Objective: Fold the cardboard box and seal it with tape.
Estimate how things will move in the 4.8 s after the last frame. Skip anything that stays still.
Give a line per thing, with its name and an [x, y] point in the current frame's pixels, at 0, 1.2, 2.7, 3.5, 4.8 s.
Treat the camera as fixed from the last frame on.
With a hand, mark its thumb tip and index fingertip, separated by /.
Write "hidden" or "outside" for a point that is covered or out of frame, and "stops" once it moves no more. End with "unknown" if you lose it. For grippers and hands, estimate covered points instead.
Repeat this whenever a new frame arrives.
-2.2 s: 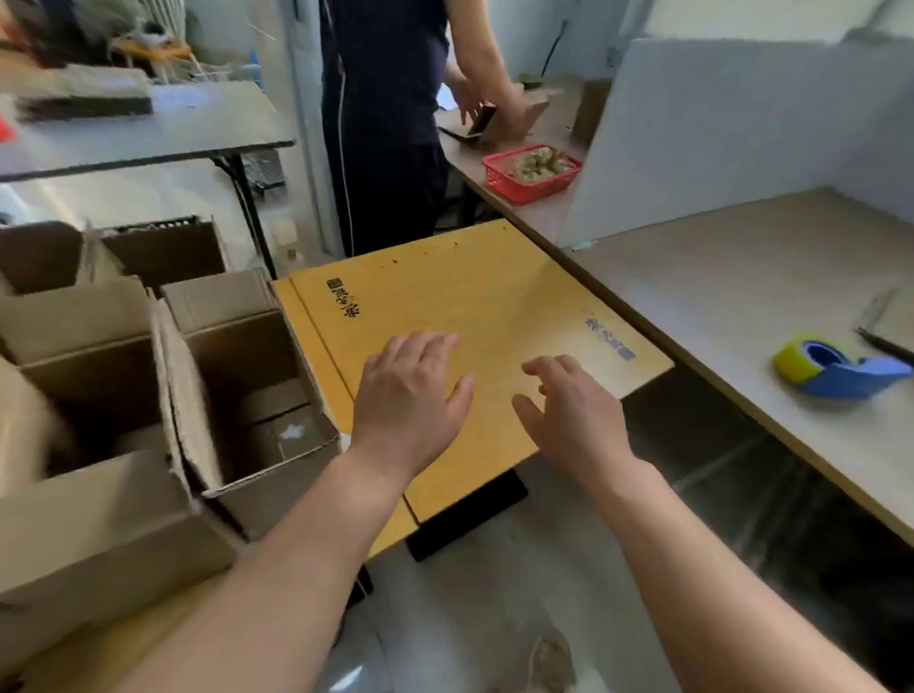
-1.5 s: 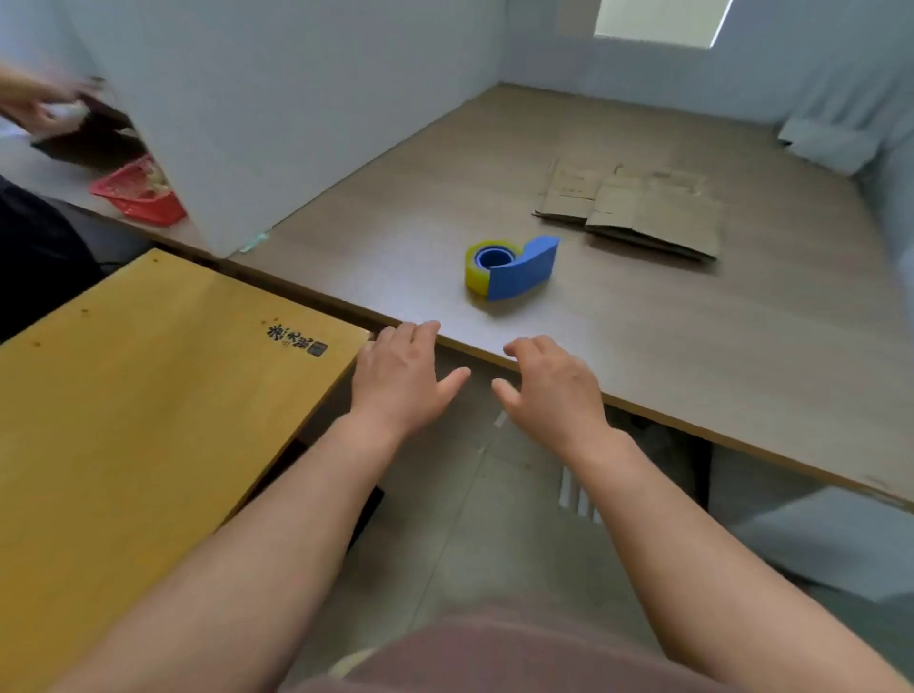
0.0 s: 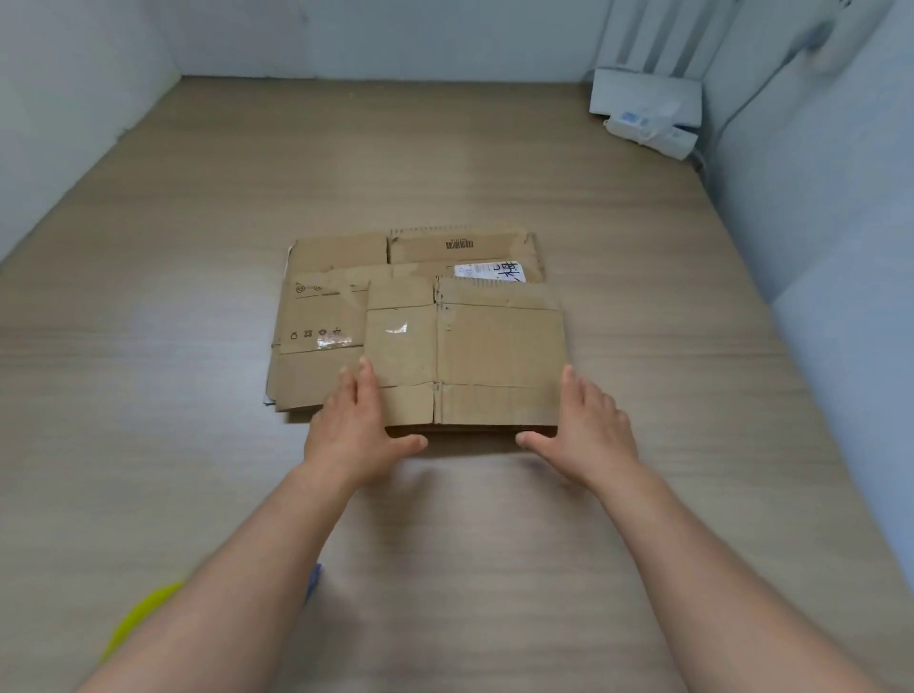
small brown cardboard box: [464, 354] outside [449, 644] [464, 632] [485, 616]
left hand: [425, 431]/[357, 351] [317, 532]/[283, 513] [363, 530]/[392, 524] [361, 540]/[404, 526] [390, 538]/[369, 475]
right hand: [516, 429]/[570, 362] [577, 508]/[590, 521] [546, 530]/[491, 523] [552, 515]/[513, 498] [535, 575]/[538, 510]

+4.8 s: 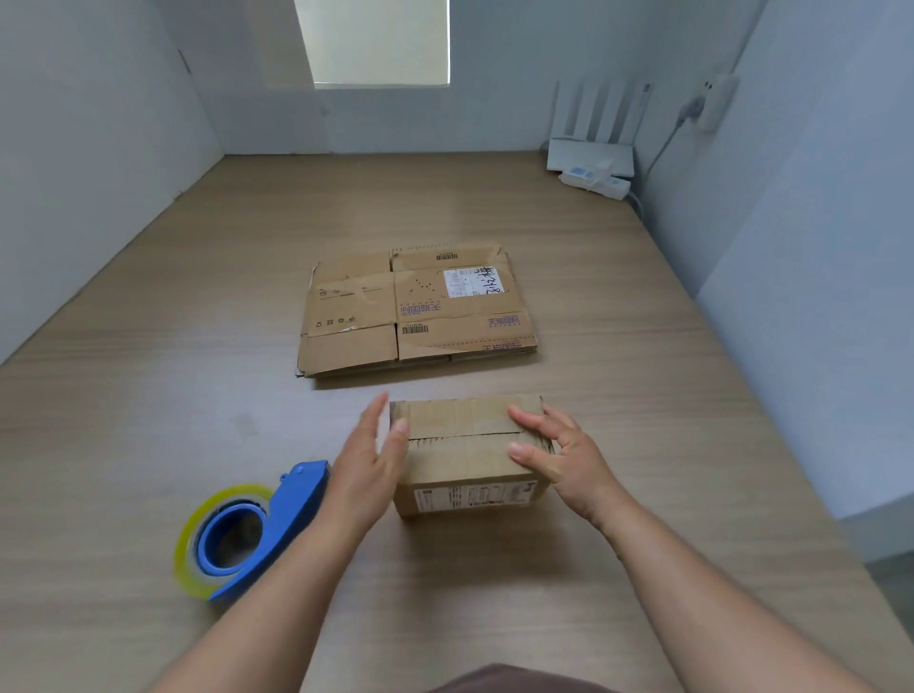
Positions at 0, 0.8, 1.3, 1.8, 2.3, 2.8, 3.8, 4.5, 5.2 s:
small brown cardboard box: [470, 453] [468, 458] [488, 463] [485, 476] [485, 476] [485, 476] [477, 478] [442, 478] [434, 470]
blue tape dispenser with yellowish tape roll: [253, 532] [312, 455] [436, 439] [439, 435] [351, 452] [402, 445] [412, 442] [239, 544] [260, 480]
left hand: [402, 422]/[385, 389] [343, 446]/[314, 443] [469, 464]/[439, 429] [470, 456]/[438, 430] [430, 427]/[358, 446] [469, 423]/[411, 433] [478, 424]/[420, 433] [311, 502]/[268, 549] [302, 482]/[271, 487]
right hand: [508, 450]/[509, 409] [507, 449]/[506, 405] [524, 425]/[519, 383] [505, 411]/[508, 423] [507, 398]/[516, 413] [541, 413]/[544, 428] [513, 409]/[525, 425] [504, 413]/[514, 428] [507, 413]/[517, 425]

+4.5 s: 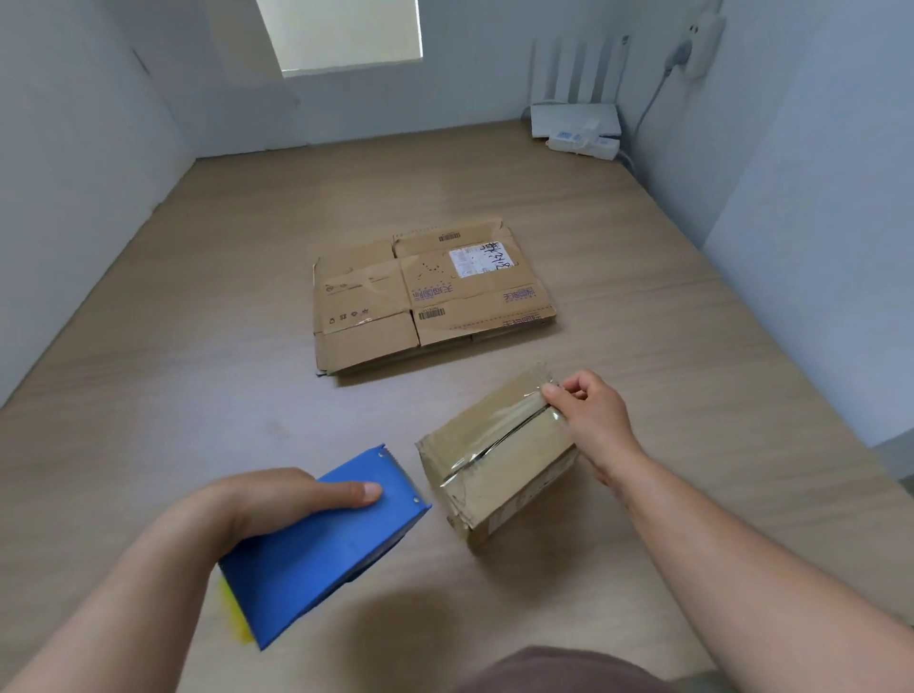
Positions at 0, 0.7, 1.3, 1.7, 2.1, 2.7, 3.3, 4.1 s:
small brown cardboard box: [500, 456] [488, 449] [493, 443] [530, 449] [525, 434] [520, 428] [502, 408] [499, 410]
blue tape dispenser with yellowish tape roll: [317, 546] [308, 482] [319, 488] [319, 488] [319, 488] [319, 488] [313, 488] [357, 431]
left hand: [381, 495]/[337, 548] [348, 479]/[317, 488] [420, 423]/[395, 409] [558, 510]/[484, 420] [558, 477]/[468, 395] [524, 483]/[478, 396] [405, 439]/[356, 408] [380, 430]/[357, 422]
right hand: [543, 385]/[556, 398] [546, 384]/[557, 396] [545, 383]/[555, 398] [495, 371]/[549, 345] [503, 451]/[555, 381] [519, 477]/[520, 389] [515, 455]/[505, 383] [523, 411]/[516, 344]

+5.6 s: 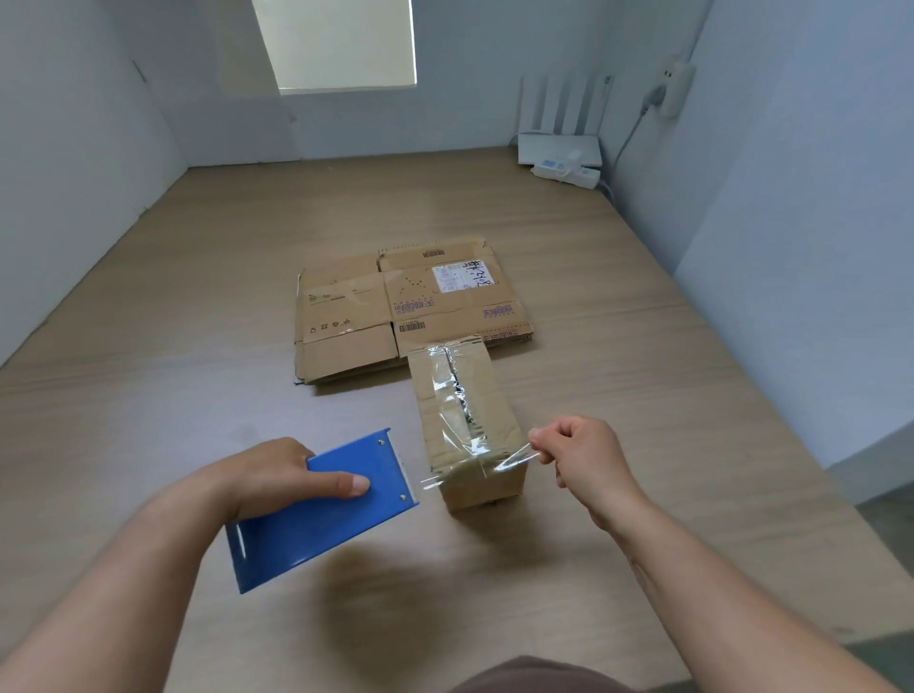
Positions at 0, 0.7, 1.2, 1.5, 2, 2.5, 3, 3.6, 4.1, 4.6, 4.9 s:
blue tape dispenser with yellowish tape roll: [317, 509] [379, 505] [383, 501] [297, 501] [309, 517] stops
left hand: [365, 480]/[322, 502] [422, 473]/[383, 497] [424, 459]/[378, 470] [348, 485]/[314, 486] [454, 444]/[421, 412] [433, 430]/[424, 415] [468, 471]/[439, 406] [452, 462]/[440, 406] [432, 498]/[443, 438] [444, 474]/[439, 447] [485, 495]/[450, 433]
right hand: [531, 429]/[537, 450] [499, 417]/[516, 421] [495, 419]/[530, 415] [495, 417]/[520, 422] [509, 416]/[511, 434] [501, 416]/[506, 435] [488, 466]/[474, 400] [509, 464]/[476, 410] [523, 474]/[510, 429] [520, 478]/[506, 432] [528, 454]/[502, 404]

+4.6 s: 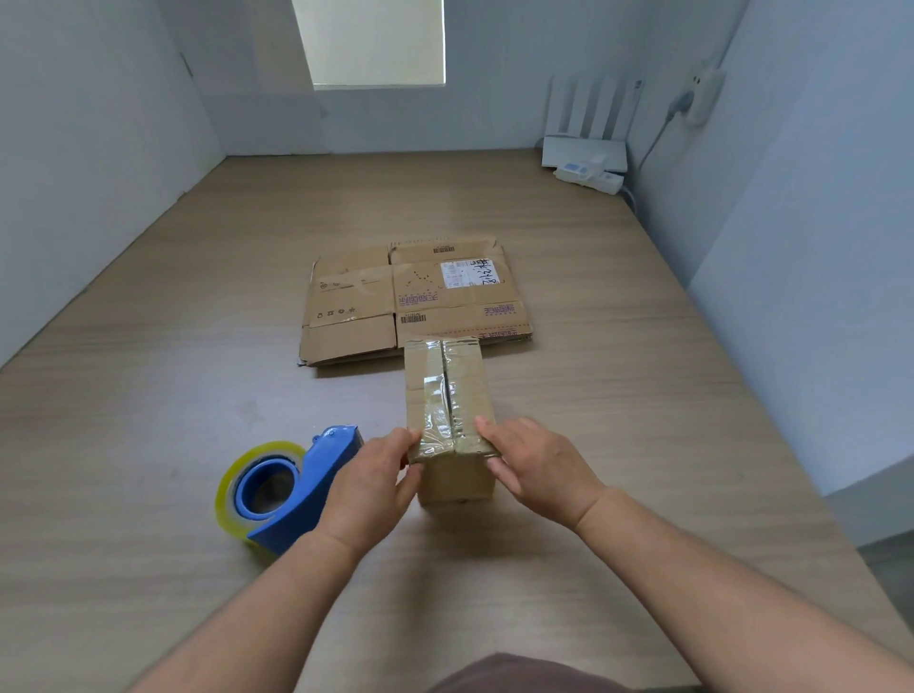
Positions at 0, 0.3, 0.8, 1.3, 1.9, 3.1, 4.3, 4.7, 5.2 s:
small brown cardboard box: [450, 416] [452, 413] [483, 429] [471, 412] [481, 416] [472, 417] stops
blue tape dispenser with yellowish tape roll: [287, 489] [287, 489] [287, 489] [287, 489] [294, 477] [389, 428] [342, 490] [365, 488] [373, 485]
left hand: [421, 460]/[420, 434] [453, 483]/[429, 421] [431, 406]/[390, 372] [489, 435]/[445, 442] [351, 478]/[299, 483] [396, 454]/[397, 433] [401, 460]/[345, 475] [418, 459]/[366, 470] [415, 455]/[377, 450]
right hand: [496, 472]/[485, 426] [506, 450]/[485, 399] [559, 404]/[549, 367] [478, 412]/[492, 387] [500, 392]/[517, 377] [442, 383]/[444, 384] [535, 446]/[543, 465] [530, 421]/[545, 435] [501, 424]/[524, 433]

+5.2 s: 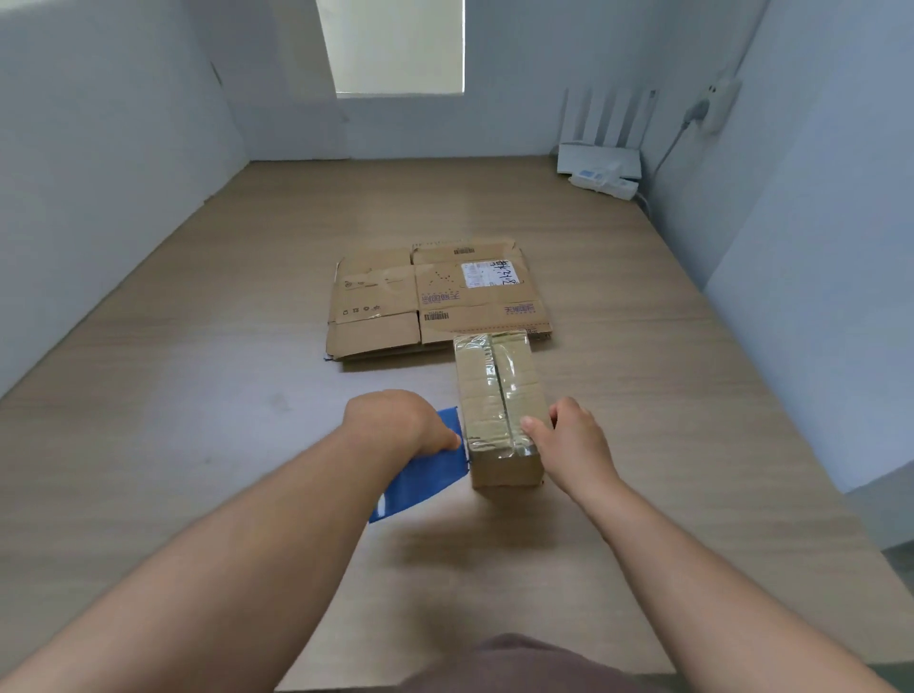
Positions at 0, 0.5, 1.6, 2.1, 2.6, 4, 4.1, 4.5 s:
small brown cardboard box: [501, 406] [499, 408] [499, 402] [504, 406] [503, 409] [509, 407] [510, 409] [521, 366]
blue tape dispenser with yellowish tape roll: [410, 466] [323, 473] [335, 474] stops
left hand: [444, 442]/[409, 437] [355, 473]/[327, 477] [486, 422]/[452, 386] [503, 452]/[487, 380] [482, 455]/[479, 393] [501, 423]/[461, 382] [477, 377]/[445, 366] [458, 313]/[485, 340]
right hand: [527, 414]/[549, 424] [526, 413]/[547, 424] [508, 415]/[541, 402] [498, 459]/[512, 381] [535, 456]/[516, 398] [528, 396]/[535, 396] [537, 369]/[534, 386] [570, 316]/[530, 346]

